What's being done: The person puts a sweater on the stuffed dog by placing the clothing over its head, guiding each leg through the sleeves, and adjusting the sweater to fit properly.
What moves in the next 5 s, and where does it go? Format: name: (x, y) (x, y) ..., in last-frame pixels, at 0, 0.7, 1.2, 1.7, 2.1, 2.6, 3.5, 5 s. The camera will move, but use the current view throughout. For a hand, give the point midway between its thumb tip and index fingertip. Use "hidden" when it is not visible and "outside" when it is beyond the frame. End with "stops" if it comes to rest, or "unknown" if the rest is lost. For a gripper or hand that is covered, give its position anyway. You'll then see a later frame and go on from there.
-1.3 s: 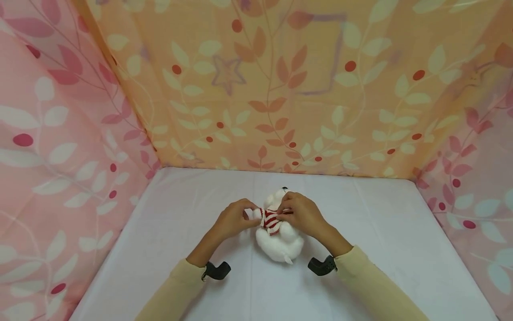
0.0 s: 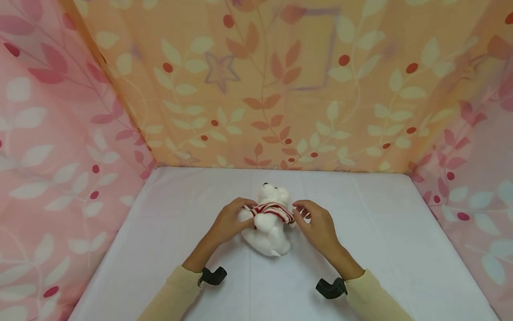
white stuffed dog: (269, 221) (268, 221) (273, 221) (273, 222) (274, 221) (276, 220) (277, 219) (277, 212)
red and white striped sweater: (273, 212) (270, 210) (272, 210) (268, 213) (274, 215) (284, 211) (285, 214) (286, 206)
left hand: (256, 214) (255, 221) (263, 216) (272, 213) (272, 217) (278, 213) (273, 225) (275, 213)
right hand: (292, 210) (280, 219) (283, 210) (273, 216) (276, 215) (284, 209) (290, 206) (290, 203)

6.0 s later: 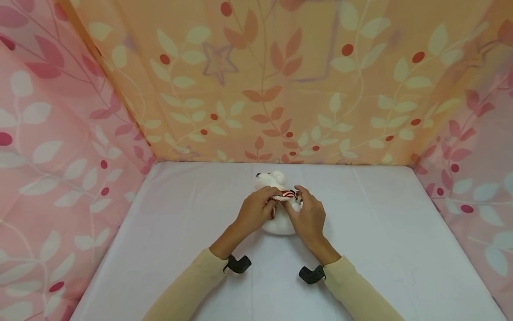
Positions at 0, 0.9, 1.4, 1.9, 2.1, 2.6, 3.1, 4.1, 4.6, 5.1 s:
left hand: (278, 201) (278, 208) (284, 196) (297, 191) (296, 197) (290, 208) (283, 211) (284, 196) (285, 200) (288, 201)
right hand: (289, 194) (297, 189) (294, 196) (293, 197) (297, 194) (300, 192) (298, 191) (300, 189) (297, 199) (294, 202)

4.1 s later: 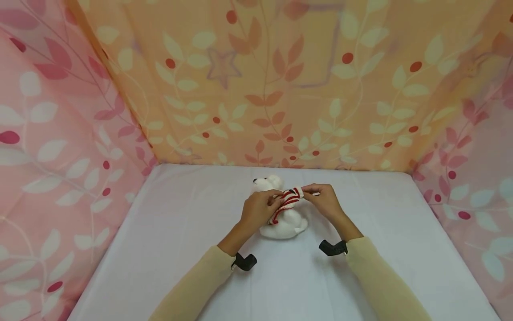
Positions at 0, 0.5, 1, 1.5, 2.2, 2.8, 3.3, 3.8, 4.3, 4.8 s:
red and white striped sweater: (288, 201) (286, 204) (287, 207) (285, 206) (281, 207) (276, 201) (282, 201) stops
left hand: (284, 198) (284, 203) (288, 204) (287, 204) (277, 201) (264, 192) (272, 196) (277, 196) (281, 197) (272, 196)
right hand: (300, 192) (296, 202) (294, 205) (295, 207) (297, 207) (299, 209) (303, 206) (297, 209) (297, 206) (302, 208)

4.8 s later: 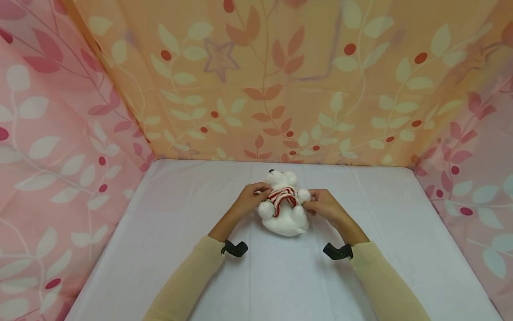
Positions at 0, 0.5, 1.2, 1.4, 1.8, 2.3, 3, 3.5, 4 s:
left hand: (272, 192) (266, 195) (264, 202) (265, 207) (271, 211) (274, 210) (263, 214) (261, 216) (265, 216)
right hand: (302, 205) (302, 210) (304, 209) (305, 212) (306, 213) (300, 208) (312, 215) (306, 213) (306, 210)

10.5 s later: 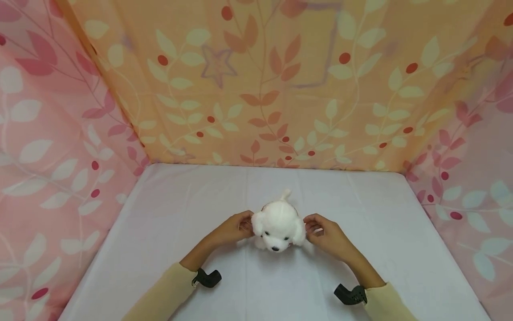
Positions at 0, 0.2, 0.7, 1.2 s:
left hand: (256, 228) (265, 233) stops
right hand: (303, 229) (296, 236) (289, 239) (292, 229)

